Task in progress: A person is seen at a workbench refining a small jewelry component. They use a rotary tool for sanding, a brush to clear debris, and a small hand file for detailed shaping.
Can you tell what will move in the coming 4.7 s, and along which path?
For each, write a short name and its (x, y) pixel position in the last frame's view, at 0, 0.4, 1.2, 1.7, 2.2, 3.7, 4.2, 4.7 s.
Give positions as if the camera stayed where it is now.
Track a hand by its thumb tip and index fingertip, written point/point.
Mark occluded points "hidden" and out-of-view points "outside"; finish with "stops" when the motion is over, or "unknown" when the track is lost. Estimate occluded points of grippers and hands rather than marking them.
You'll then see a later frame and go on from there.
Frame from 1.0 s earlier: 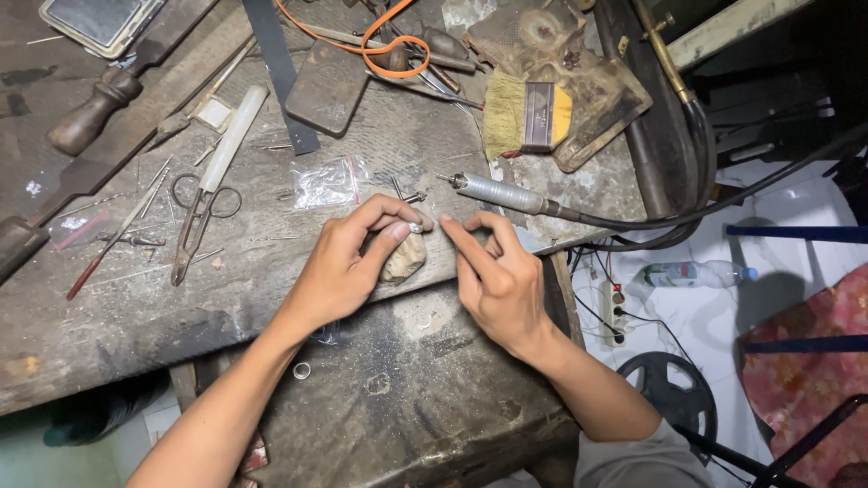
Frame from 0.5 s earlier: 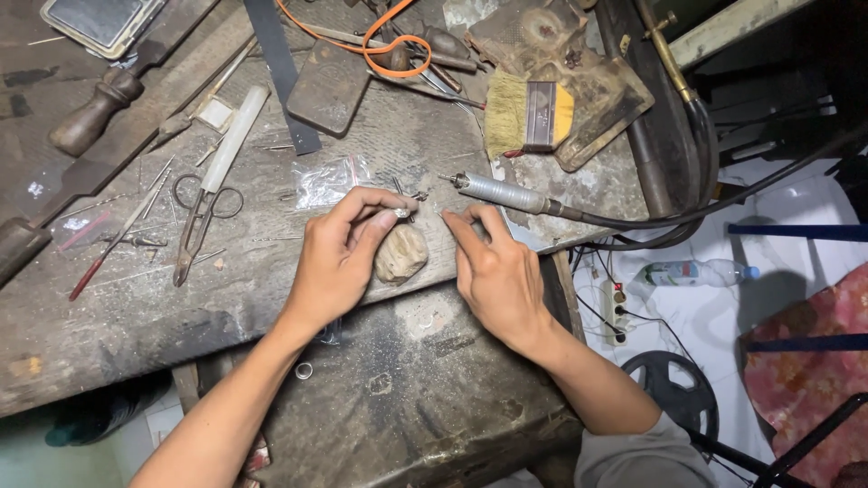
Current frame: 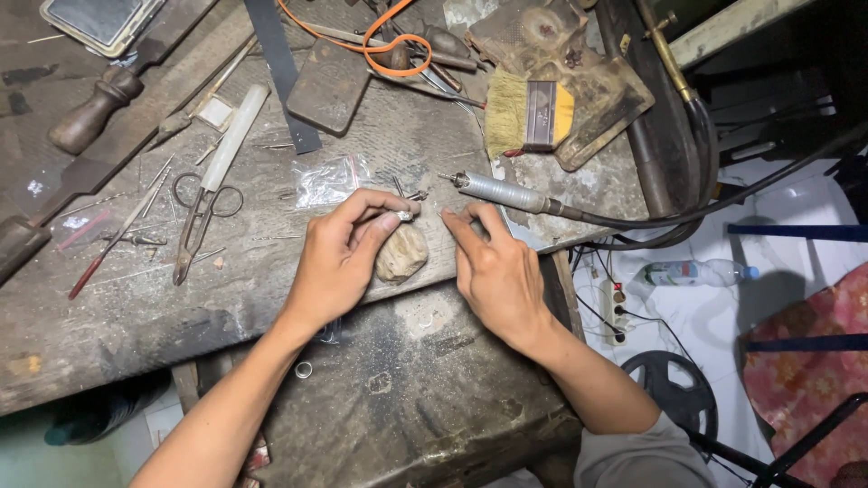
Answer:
thin needle file: hidden hidden (479, 230) (485, 230) (443, 252) stops
left hand: (396, 214)/(410, 204) (404, 225)/(418, 217) stops
right hand: (462, 240)/(444, 222) (464, 239)/(446, 221) (464, 240)/(446, 224) (468, 232)/(451, 218) (448, 252)/(426, 235) (445, 251)/(420, 239) stops

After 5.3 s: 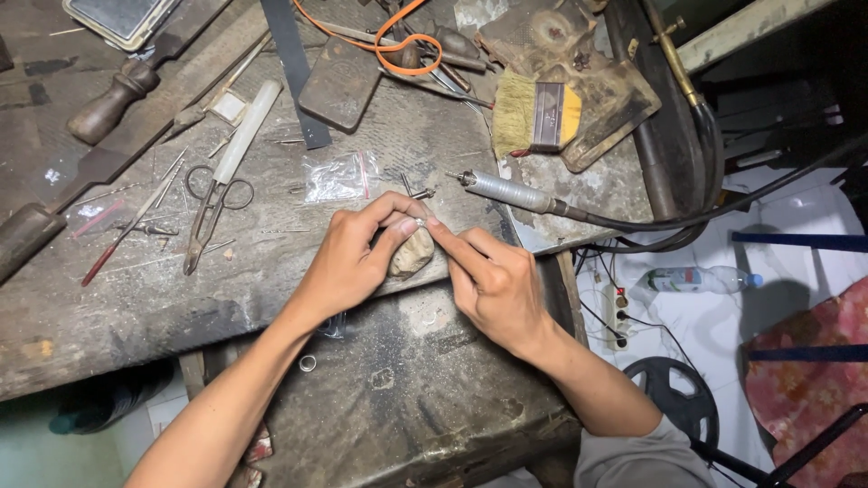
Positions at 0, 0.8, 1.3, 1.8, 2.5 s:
thin needle file: (446, 244) (448, 240) (485, 233) (473, 228) (480, 218)
right hand: (456, 246)/(428, 233) (449, 235)/(432, 223) (469, 233)/(450, 226) (467, 237)/(448, 233) (459, 33)/(459, 49)

